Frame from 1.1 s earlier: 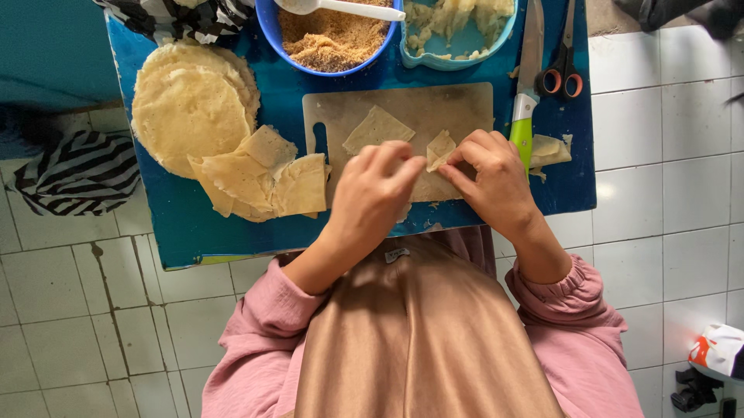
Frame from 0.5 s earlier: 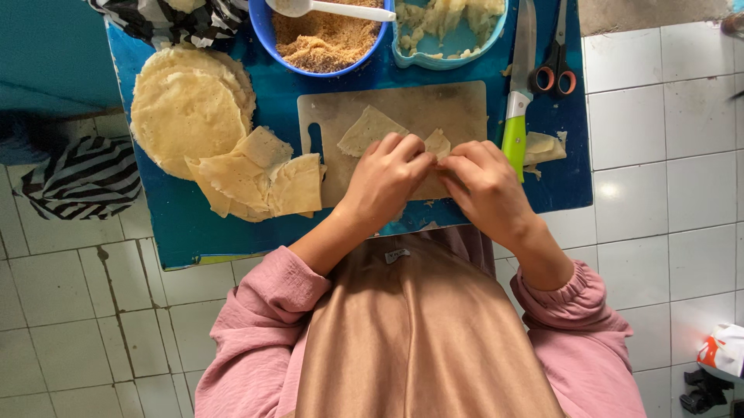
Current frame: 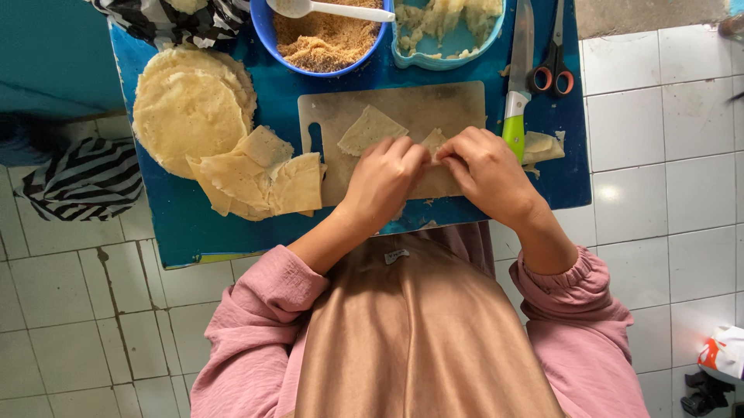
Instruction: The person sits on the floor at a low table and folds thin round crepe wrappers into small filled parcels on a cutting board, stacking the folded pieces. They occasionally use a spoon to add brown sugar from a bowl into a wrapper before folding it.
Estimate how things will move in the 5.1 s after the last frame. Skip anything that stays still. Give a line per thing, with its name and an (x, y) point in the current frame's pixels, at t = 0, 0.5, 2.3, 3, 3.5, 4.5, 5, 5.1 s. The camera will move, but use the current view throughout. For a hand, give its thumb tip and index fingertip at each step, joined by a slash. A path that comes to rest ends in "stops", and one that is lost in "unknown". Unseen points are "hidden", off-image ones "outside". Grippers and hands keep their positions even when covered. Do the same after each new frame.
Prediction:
wedge-shaped crepe wrapper piece: (371, 130) (371, 130) (386, 128) (438, 127) (422, 123) (407, 131) stops
white plastic spoon: (329, 9) (329, 9) (329, 9) outside outside (431, 156) outside outside
left hand: (423, 167)/(420, 162) (430, 160)/(431, 145) (375, 139)/(363, 132) (433, 118)/(433, 103) (415, 125)/(412, 106) (392, 139)/(382, 113) (400, 141)/(395, 133) (402, 141)/(396, 138)
right hand: (446, 159)/(447, 153) (442, 161)/(444, 150) outside outside outside (449, 194)/(443, 180) (379, 5)/outside (379, 16)/outside

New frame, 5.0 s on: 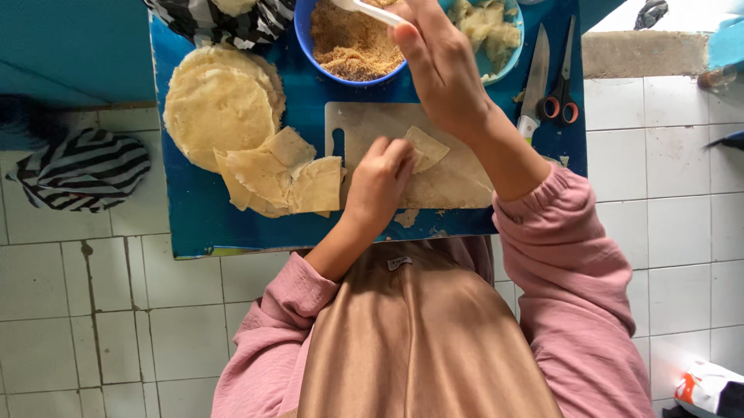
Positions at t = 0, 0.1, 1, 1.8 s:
white plastic spoon: (374, 12) (370, 7) (370, 38) (370, 38)
right hand: (410, 36)/(404, 17) (409, 45)/(408, 24) (429, 156)/(432, 145) (428, 156)/(424, 150)

